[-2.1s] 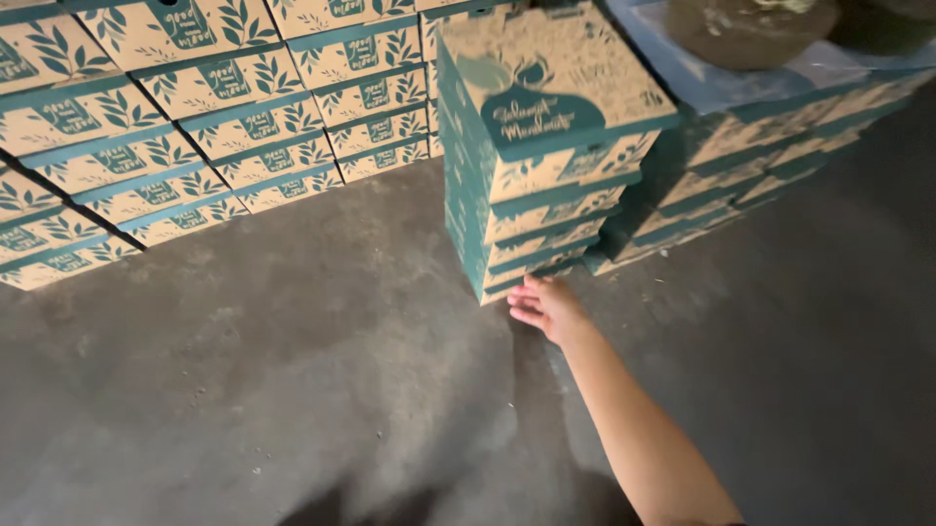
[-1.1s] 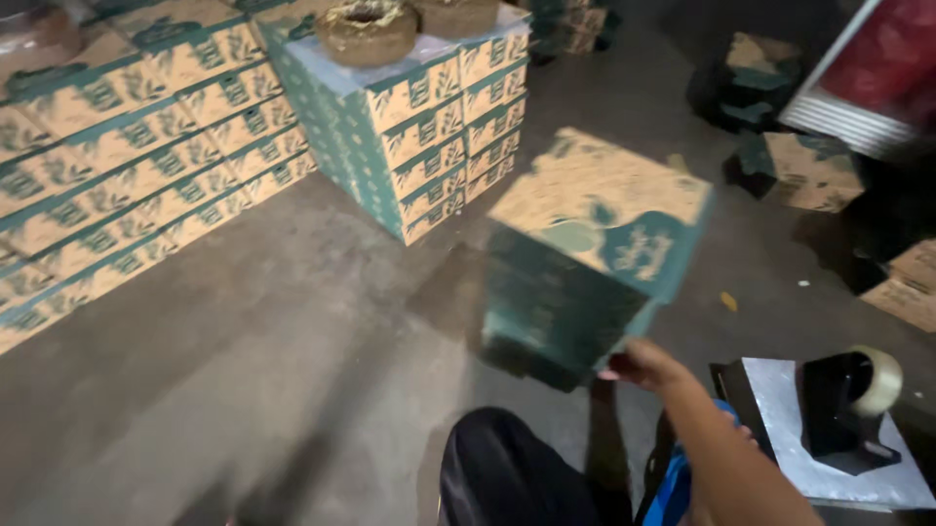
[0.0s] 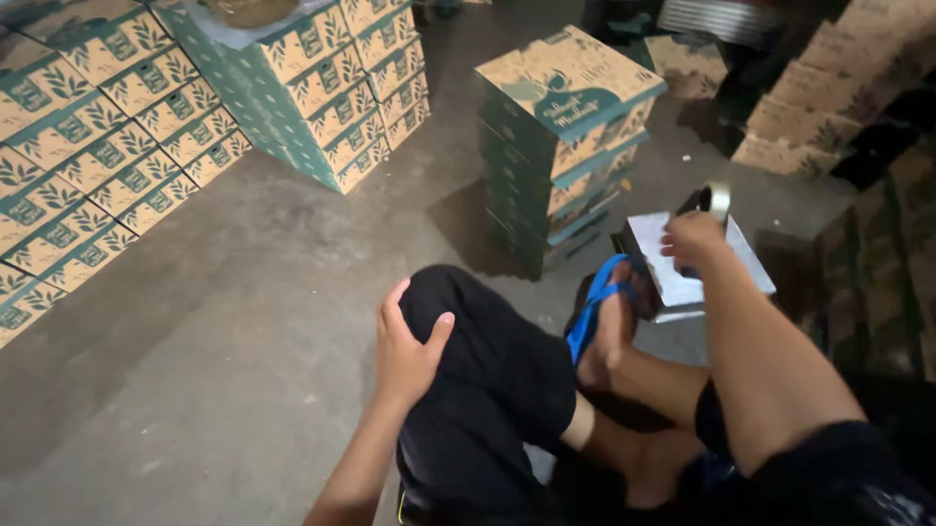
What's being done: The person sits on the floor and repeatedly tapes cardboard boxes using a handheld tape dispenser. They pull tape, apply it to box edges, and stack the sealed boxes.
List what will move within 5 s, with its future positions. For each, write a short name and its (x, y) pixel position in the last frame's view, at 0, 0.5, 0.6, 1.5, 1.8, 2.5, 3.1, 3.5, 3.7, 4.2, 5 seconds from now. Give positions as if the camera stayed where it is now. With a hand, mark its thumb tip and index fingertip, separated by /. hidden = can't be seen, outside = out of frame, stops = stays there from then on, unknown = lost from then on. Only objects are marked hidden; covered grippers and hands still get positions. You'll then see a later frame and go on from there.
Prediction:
strip of clear tape: hidden hidden hidden hidden hidden hidden hidden hidden (724, 266) (702, 285) (659, 258)
left hand: (445, 319)/(402, 283) (523, 450)/(467, 328) (546, 431)/(507, 311) (666, 274)/(641, 236) (579, 281)/(572, 288) (549, 267)/(539, 259) (614, 290)/(603, 276) (714, 255)/(718, 235) (720, 258)/(715, 237) (708, 265)/(703, 228) (654, 239)/(652, 238)
right hand: (662, 223)/(660, 228) (638, 191)/(639, 199) (646, 176)/(646, 182) (817, 201)/(813, 196) (739, 213)/(752, 204) (706, 233)/(714, 251) (719, 220)/(711, 236) (733, 232)/(724, 252) (734, 262)/(722, 284) (699, 296)/(697, 310) (660, 288)/(658, 285)

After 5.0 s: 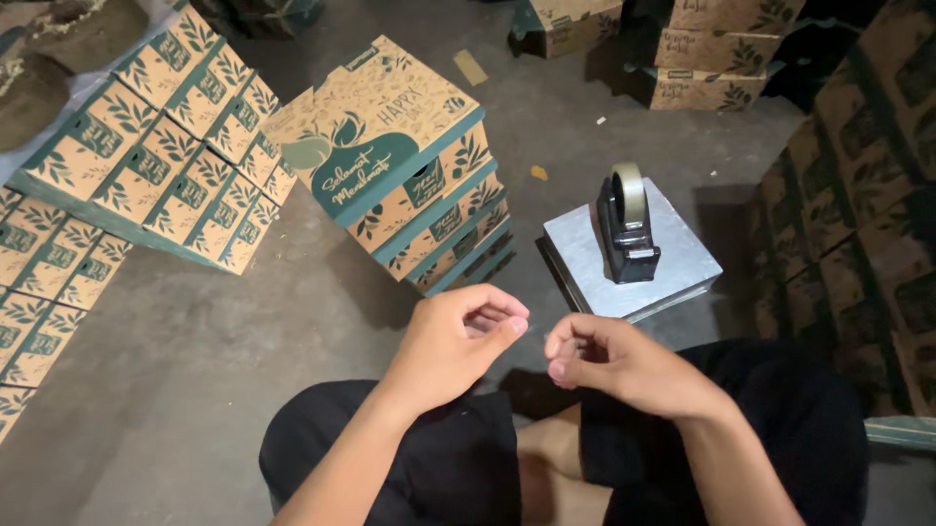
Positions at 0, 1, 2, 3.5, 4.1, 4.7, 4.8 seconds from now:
stack of green and tan cardboard boxes: (395, 165) (395, 165) (405, 152) (431, 153) (446, 141) stops
strip of clear tape: (538, 336) (464, 155) (470, 164) (486, 205) (488, 185) (490, 180) (489, 176)
left hand: (519, 323)/(521, 315) (441, 118)/(438, 116) (446, 179)/(430, 96) (430, 206)/(427, 142) (482, 179)/(496, 133) (482, 172)/(473, 163) (476, 170)/(469, 162)
right hand: (551, 370)/(550, 363) (487, 180)/(500, 168) (487, 185)/(495, 174) (492, 218)/(489, 204) (492, 202)/(492, 186) (486, 205)/(486, 211) (488, 199)/(490, 208)

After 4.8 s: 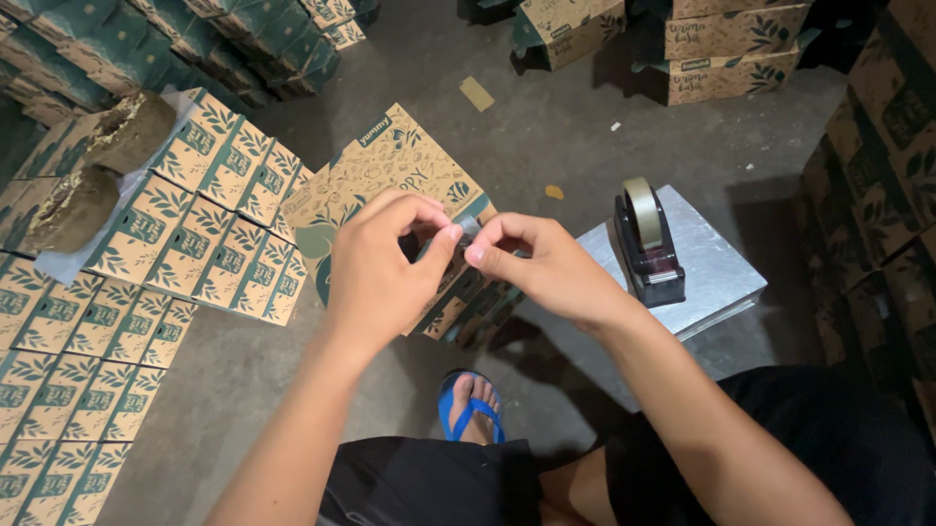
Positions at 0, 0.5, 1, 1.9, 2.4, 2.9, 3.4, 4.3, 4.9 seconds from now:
strip of clear tape: (467, 234) (452, 228) (471, 233) (531, 288) (479, 252) (470, 243) (467, 247) (467, 251) (478, 254)
left hand: (450, 233)/(441, 226) (445, 209)/(438, 197) (457, 246)/(460, 203) (480, 330)/(479, 272) (439, 246)/(416, 212) (437, 211)/(421, 180) (437, 209)/(420, 172) (442, 216)/(426, 180) (457, 225)/(442, 190)
right hand: (470, 256)/(476, 263) (467, 245)/(463, 253) (483, 251)/(484, 260) (562, 296)/(578, 303) (509, 294)/(510, 289) (484, 299)/(491, 287) (482, 297)/(488, 288) (486, 288)/(492, 294) (491, 278)/(499, 290)

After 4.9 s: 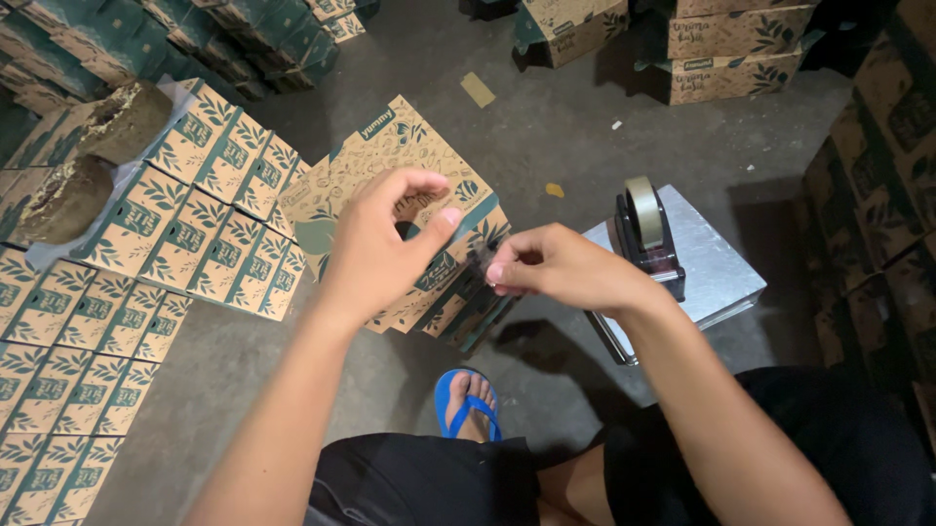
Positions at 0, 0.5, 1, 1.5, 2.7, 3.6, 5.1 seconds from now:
stack of green and tan cardboard boxes: (399, 213) (406, 209) (404, 212) (403, 211) (402, 219) (394, 224) (368, 208)
strip of clear tape: (477, 251) (495, 266) (498, 262) (492, 270) (500, 206) (485, 184) (423, 228)
left hand: (457, 221)/(441, 185) (471, 269)/(449, 198) (467, 258)/(450, 194) (468, 258)/(458, 191) (459, 279)/(451, 207) (407, 297)/(361, 213) (395, 222)/(374, 200)
right hand: (490, 275)/(498, 288) (522, 299)/(523, 300) (525, 288)/(524, 294) (518, 290)/(519, 303) (527, 228)/(520, 237) (506, 233)/(502, 241) (457, 297)/(458, 282)

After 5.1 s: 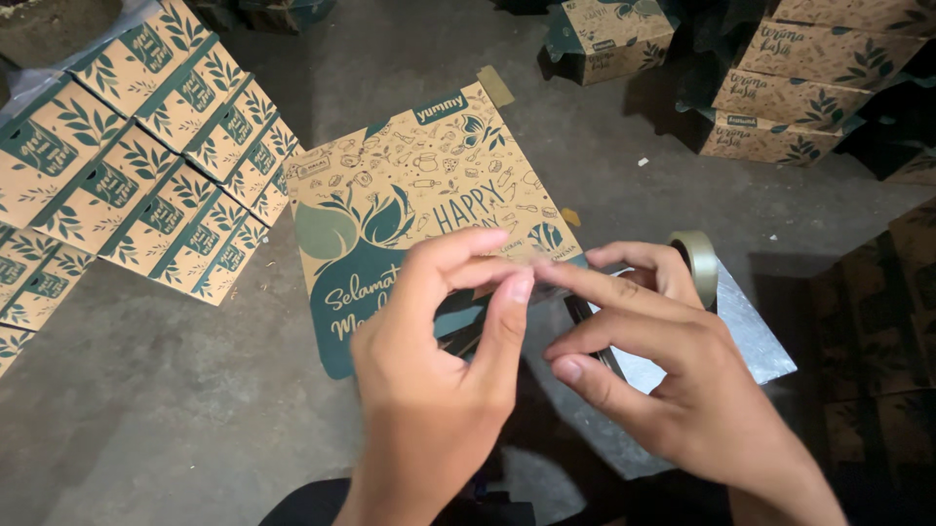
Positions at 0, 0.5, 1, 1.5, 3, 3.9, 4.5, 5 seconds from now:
strip of clear tape: (544, 285) (559, 309) (542, 325) (545, 324) (558, 320) (529, 339) (588, 350) (582, 355)
left hand: (526, 278)/(498, 237) (544, 282)/(529, 249) (535, 277)/(526, 245) (536, 276)/(529, 249) (529, 266)/(519, 253) (523, 295)/(518, 246) (570, 374)/(578, 347) (572, 408)/(570, 356)
right hand: (558, 381)/(562, 360) (555, 382)/(570, 384) (560, 371)/(545, 382) (549, 374)/(541, 381) (577, 376)/(585, 398) (529, 349)/(529, 355) (580, 353)/(574, 385) (571, 356)/(581, 380)

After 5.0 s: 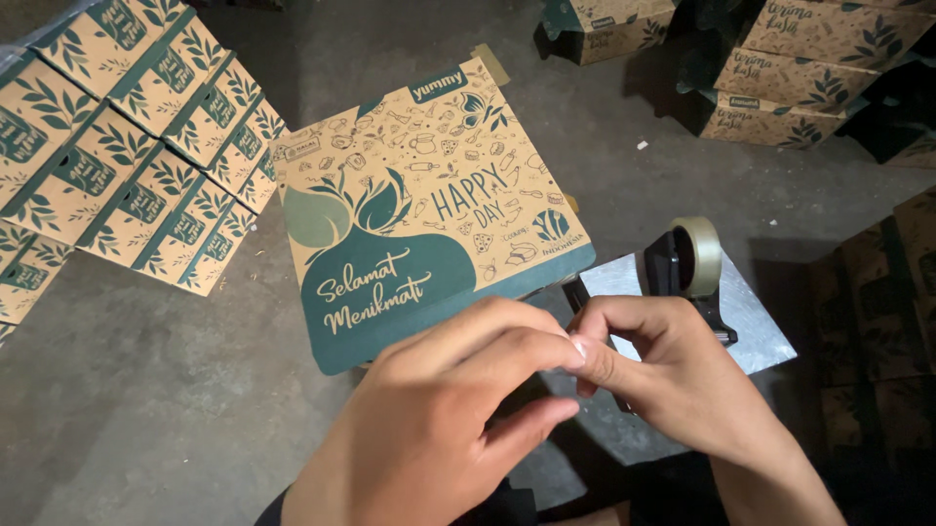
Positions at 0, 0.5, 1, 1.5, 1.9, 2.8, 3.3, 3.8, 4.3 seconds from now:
strip of clear tape: (579, 349) (574, 348) (577, 370) hidden hidden hidden hidden hidden hidden
left hand: (568, 408)/(567, 353) (556, 357)/(565, 332) (572, 345)/(532, 361) outside/(514, 496) (470, 452)/(534, 483) (710, 403)/(685, 347) (697, 350)/(679, 306) (717, 379)/(678, 321) (726, 345)/(730, 350)
right hand: (567, 349)/(577, 374) (567, 344)/(568, 371) (552, 374)/(568, 359) outside/(584, 468) (633, 517)/outside (734, 327)/(733, 314) (716, 303)/(718, 329) (738, 415)/(744, 423) (757, 427)/(761, 433)

